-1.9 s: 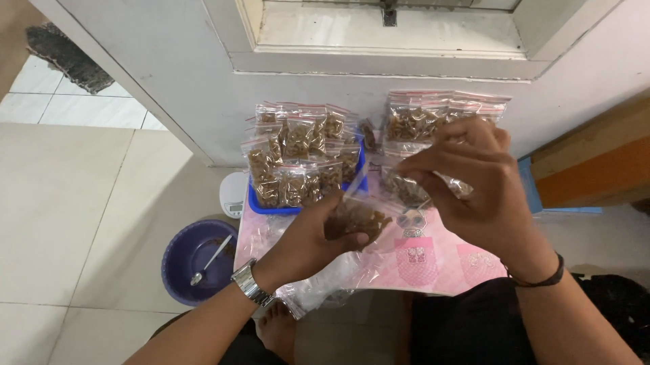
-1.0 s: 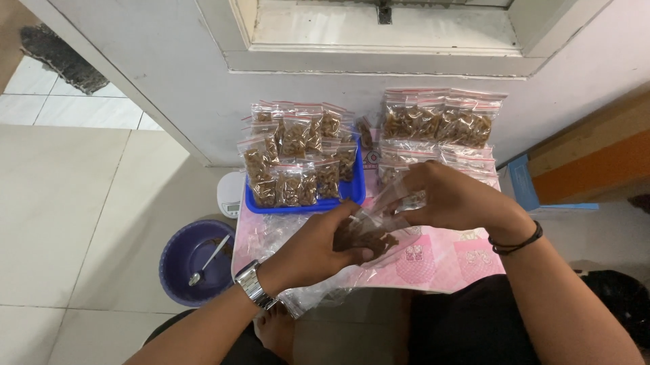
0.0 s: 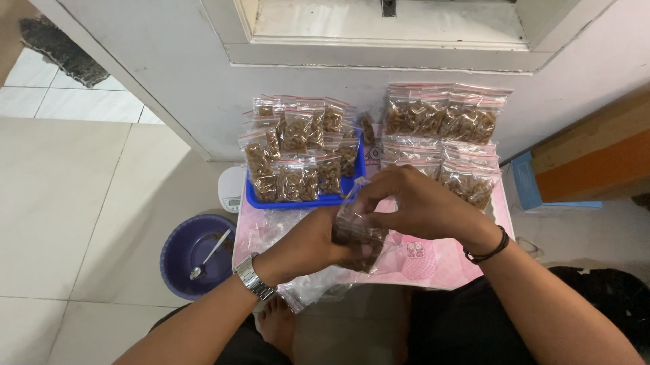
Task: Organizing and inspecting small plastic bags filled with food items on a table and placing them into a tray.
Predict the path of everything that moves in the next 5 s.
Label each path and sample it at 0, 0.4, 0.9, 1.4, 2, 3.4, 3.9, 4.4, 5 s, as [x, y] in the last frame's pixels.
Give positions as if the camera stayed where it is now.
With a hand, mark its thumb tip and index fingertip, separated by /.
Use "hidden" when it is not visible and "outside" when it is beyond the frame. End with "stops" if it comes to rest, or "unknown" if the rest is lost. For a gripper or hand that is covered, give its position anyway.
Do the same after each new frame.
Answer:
clear zip bag holding snack packets: [361, 235] [356, 228] [356, 229] [287, 203] [200, 210] [223, 201] [256, 200] [307, 216] [355, 220]
small packet of brown snacks: hidden hidden hidden hidden hidden hidden [325, 158] [380, 152] [404, 191]
left hand: [375, 257]/[374, 232] [365, 255]/[368, 219] [372, 247]/[375, 215] [304, 214]/[305, 192] [217, 210]/[222, 193] [239, 204]/[246, 190] [273, 206]/[275, 190] [316, 217]/[322, 200] [369, 255]/[368, 209]
right hand: [364, 223]/[360, 218] [357, 212]/[352, 205] [354, 213]/[351, 207] [358, 163]/[355, 163] [288, 169]/[274, 143] [326, 174]/[319, 158] [338, 171]/[333, 156] [370, 172]/[372, 147] [395, 211]/[387, 181]

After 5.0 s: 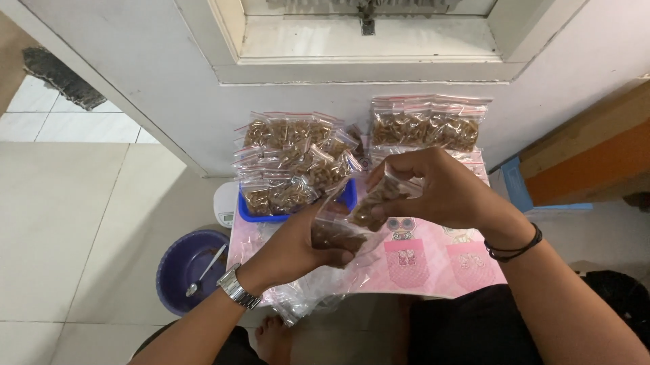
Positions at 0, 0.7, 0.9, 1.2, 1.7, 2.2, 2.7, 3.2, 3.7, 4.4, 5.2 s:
clear zip bag holding snack packets: [340, 229] [335, 234] [330, 235] [329, 236] [331, 229] [320, 189] [330, 197] [342, 209] [324, 228] [321, 237] [324, 255]
small packet of brown snacks: [384, 199] [373, 207] [373, 218] [374, 218] [380, 210] [389, 169] [385, 176] [375, 200] [349, 234] [341, 250] [343, 274]
left hand: [354, 263]/[353, 218] [356, 267]/[357, 220] [344, 265]/[348, 218] [342, 252]/[348, 215] [337, 251]/[335, 209] [307, 201]/[301, 193] [312, 204]/[317, 196] [331, 225]/[329, 211] [307, 233]/[307, 215] [321, 242]/[313, 221] [333, 247]/[320, 229]
right hand: [376, 218]/[368, 190] [358, 234]/[349, 211] [368, 232]/[370, 222] [365, 241]/[367, 230] [381, 216]/[377, 207] [380, 177]/[375, 171] [380, 189]/[373, 186] [376, 209]/[405, 211] [360, 228]/[345, 226] [349, 237]/[332, 232] [355, 259]/[359, 274]

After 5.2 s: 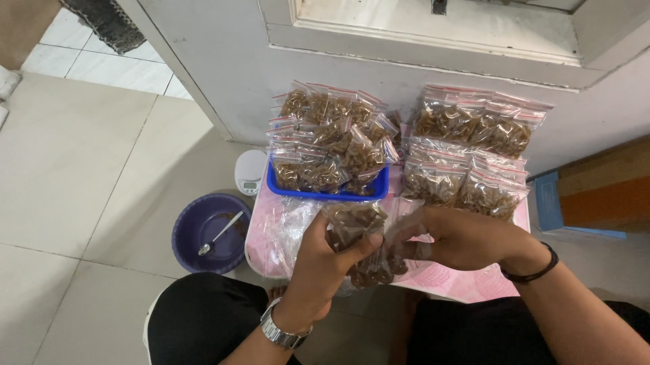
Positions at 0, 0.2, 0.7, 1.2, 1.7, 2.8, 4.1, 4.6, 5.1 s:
clear zip bag holding snack packets: [364, 241] [369, 235] [369, 228] [365, 219] [362, 221] [362, 221] [405, 194] [420, 199] [400, 200]
left hand: [379, 236]/[362, 213] [362, 217]/[374, 216] [363, 225]/[369, 220] [378, 249]/[362, 213] [372, 245]/[354, 212] [377, 247]/[350, 207] [394, 207]/[375, 167] [430, 212]/[417, 188] [410, 204]/[411, 186]
right hand: [394, 250]/[396, 267] [407, 239]/[379, 241] [394, 258]/[367, 245] [390, 252]/[378, 242] [400, 216]/[394, 203] [389, 234]/[390, 222] [422, 201]/[424, 174] [422, 192]/[417, 192] [414, 183]/[401, 190]

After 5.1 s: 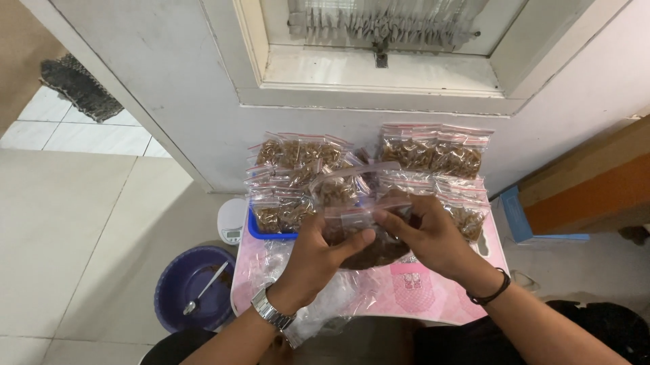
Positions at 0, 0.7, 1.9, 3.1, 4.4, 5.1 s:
clear zip bag holding snack packets: [366, 229] [374, 246] [378, 260] [372, 248] [387, 233] [388, 232]
left hand: [373, 232]/[374, 215] [385, 273]/[369, 239] [393, 282]/[380, 239] [382, 240]/[385, 223] [330, 204]/[350, 199] [329, 209]/[344, 217]
right hand: [376, 213]/[368, 220] [400, 222]/[399, 224] [384, 248]/[377, 243] [389, 225]/[370, 218] [431, 197]/[407, 193] [437, 201]/[414, 201]

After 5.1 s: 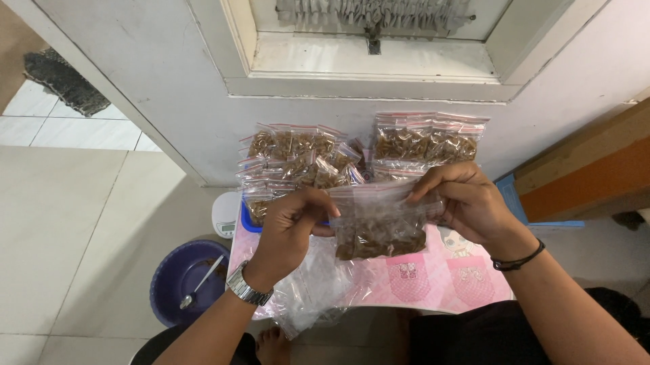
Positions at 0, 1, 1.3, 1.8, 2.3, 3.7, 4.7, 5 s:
clear zip bag holding snack packets: [381, 222] [371, 209] [377, 204] [366, 205] [347, 204] [402, 153] stops
left hand: [321, 200]/[336, 208] [339, 202]/[333, 190] [339, 197]/[323, 178] [394, 259]/[361, 198] [350, 232]/[348, 215] [352, 194]/[349, 172] [342, 199]/[348, 185] [343, 200]/[347, 188]
right hand: [430, 190]/[407, 190] [399, 197]/[400, 190] [414, 193]/[421, 198] [379, 205]/[390, 218] [385, 200]/[398, 169] [416, 158]/[422, 155] [419, 159]/[442, 137] [393, 188]/[384, 164]

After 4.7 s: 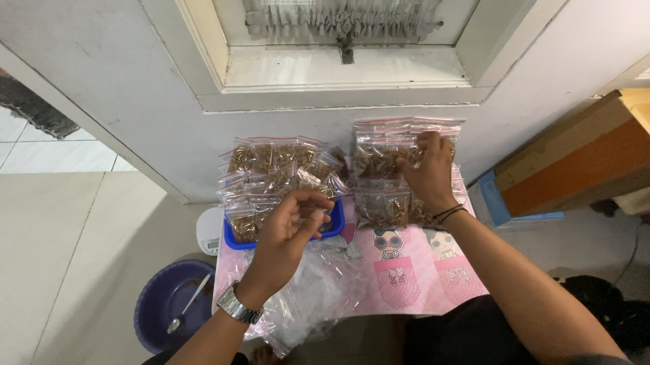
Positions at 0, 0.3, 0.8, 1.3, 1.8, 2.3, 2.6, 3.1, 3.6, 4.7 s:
small packet of brown snacks: hidden hidden hidden hidden [306, 203] [314, 216] [314, 230] [335, 225] [347, 222] [364, 218]
empty clear zip bag: hidden hidden hidden hidden hidden hidden hidden hidden [327, 285] [313, 227]
left hand: [320, 213]/[326, 198] [322, 214]/[326, 200] [307, 209]/[314, 197] [280, 217]/[288, 205] [287, 220]/[292, 212] [315, 230]/[308, 215] [311, 242]/[305, 228] [310, 249]/[312, 234] [331, 298]/[319, 289] [294, 228]/[311, 220]
right hand: [400, 164]/[420, 141] [375, 194]/[365, 172] [371, 199]/[361, 167] [324, 230]/[319, 217] [314, 199]/[321, 186] [321, 230]/[323, 181] [319, 251]/[311, 221] [341, 241]/[341, 231] [350, 236]/[349, 225] [357, 217]/[357, 215]

